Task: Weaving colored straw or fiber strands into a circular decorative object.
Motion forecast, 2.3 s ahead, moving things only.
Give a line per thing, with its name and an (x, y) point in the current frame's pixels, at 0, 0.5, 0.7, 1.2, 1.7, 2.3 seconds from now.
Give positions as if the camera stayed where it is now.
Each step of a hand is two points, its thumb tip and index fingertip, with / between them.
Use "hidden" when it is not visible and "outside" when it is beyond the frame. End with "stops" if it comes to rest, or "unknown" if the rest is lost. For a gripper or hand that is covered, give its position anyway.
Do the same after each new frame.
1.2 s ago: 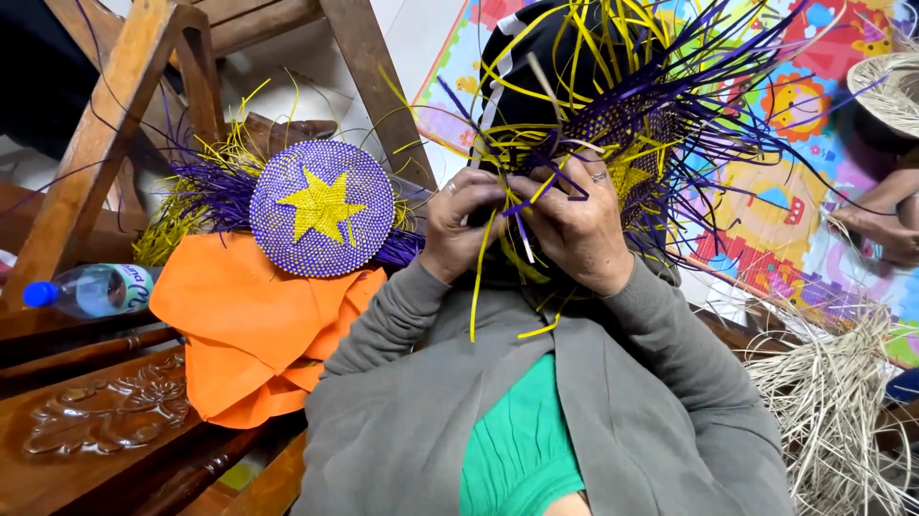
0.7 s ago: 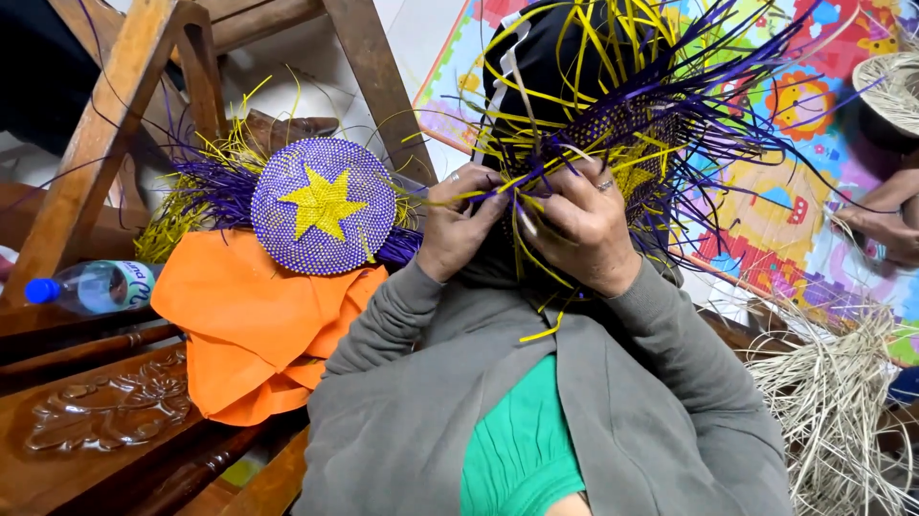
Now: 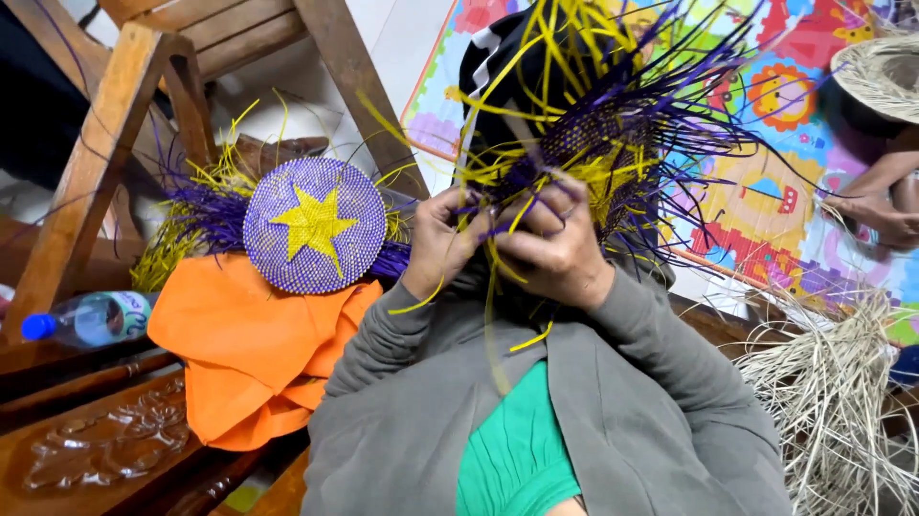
purple and yellow woven straw hat in progress: (582, 151) (579, 164) (575, 166) (578, 161) (563, 161) (555, 163)
left hand: (496, 212)/(488, 215) (472, 198)/(471, 192) (471, 196)/(470, 191) (483, 206)/(482, 196) (456, 194)/(462, 205) (455, 198)/(467, 187)
right hand: (495, 236)/(498, 241) (502, 314)/(508, 297) (500, 296)/(504, 288) (506, 305)/(505, 294) (503, 299)/(508, 291) (502, 302)/(501, 288)

